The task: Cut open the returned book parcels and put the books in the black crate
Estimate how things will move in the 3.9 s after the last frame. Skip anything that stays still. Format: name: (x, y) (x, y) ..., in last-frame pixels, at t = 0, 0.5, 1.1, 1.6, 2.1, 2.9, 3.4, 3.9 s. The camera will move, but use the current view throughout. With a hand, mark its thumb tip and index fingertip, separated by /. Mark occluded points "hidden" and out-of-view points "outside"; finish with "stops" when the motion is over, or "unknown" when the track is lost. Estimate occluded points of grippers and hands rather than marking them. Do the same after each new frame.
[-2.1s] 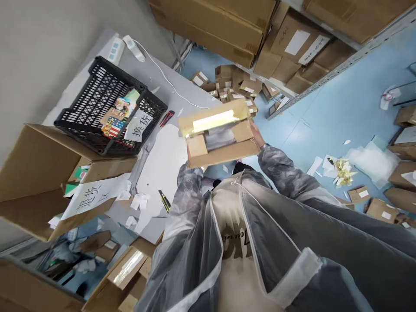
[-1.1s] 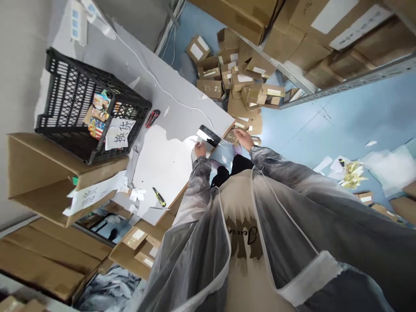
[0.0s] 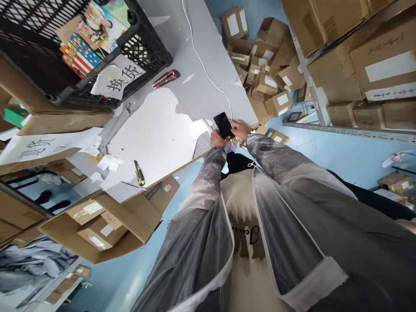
left hand: (228, 137)/(220, 132) (227, 137)/(219, 129) (227, 137)/(218, 129) (226, 137)/(219, 128) (227, 137)/(218, 128) (226, 131)/(219, 130) (219, 127)/(218, 131) (219, 133)/(221, 134)

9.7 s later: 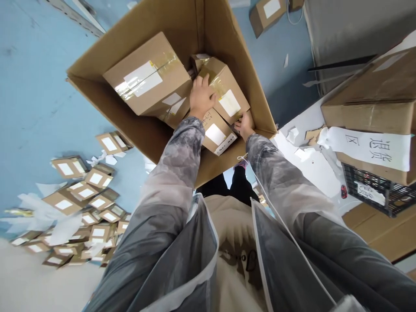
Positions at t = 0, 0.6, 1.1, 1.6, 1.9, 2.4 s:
long cardboard parcel with yellow tape: (224, 90) (226, 96) (240, 116) (290, 159) (320, 187) (327, 205)
left hand: (220, 93)/(209, 77) (212, 86)/(206, 79) (192, 132)/(195, 98) (270, 171)/(265, 134) (315, 201)/(311, 170) (324, 211)/(323, 191)
right hand: (239, 107)/(236, 112) (247, 110)/(250, 115) (281, 133)/(275, 110) (356, 181)/(332, 153) (346, 216)/(345, 195) (336, 227)/(339, 215)

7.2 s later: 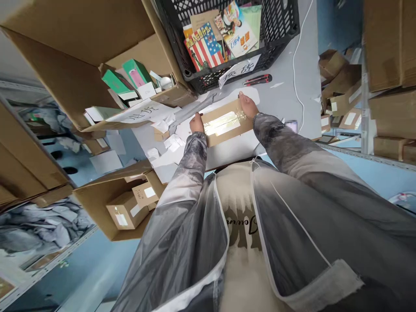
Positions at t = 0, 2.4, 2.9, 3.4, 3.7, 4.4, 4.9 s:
long cardboard parcel with yellow tape: (225, 122) (230, 133) (230, 134) (230, 134) (234, 133) (238, 137) (238, 134)
left hand: (197, 108)/(204, 114) (214, 138)/(208, 138) unknown
right hand: (238, 89)/(235, 102) (248, 125)/(256, 134) unknown

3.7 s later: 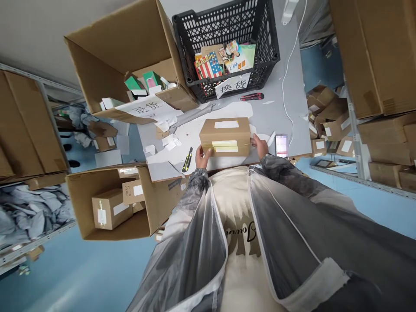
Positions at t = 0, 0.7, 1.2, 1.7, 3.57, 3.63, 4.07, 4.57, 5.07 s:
yellow and black utility knife: (187, 159) (187, 159) (189, 157) (185, 161) (228, 144) (226, 144) (208, 147) (197, 155) (199, 154)
left hand: (210, 146)/(204, 142) (214, 147)/(208, 151) (191, 156)/(183, 160) (187, 164)/(186, 164) (226, 146)/(235, 139) (224, 147)/(233, 140) (205, 150)/(214, 144) (198, 157)/(203, 149) (201, 157)/(205, 148)
right hand: (251, 131)/(245, 139) (245, 141)/(247, 134) (245, 141)/(249, 132) (248, 139)/(250, 138) stops

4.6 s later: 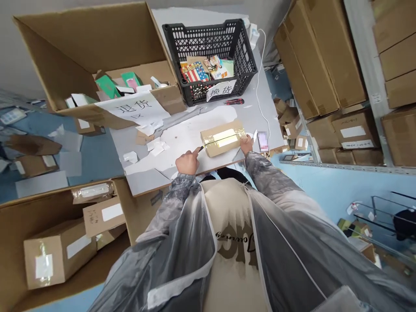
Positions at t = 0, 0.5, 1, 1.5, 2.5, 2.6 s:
right hand: (242, 137)/(245, 133) (219, 141)/(215, 131) (214, 141)/(213, 127) (213, 139)/(215, 129) (217, 140)/(220, 130) (217, 140)/(221, 130)

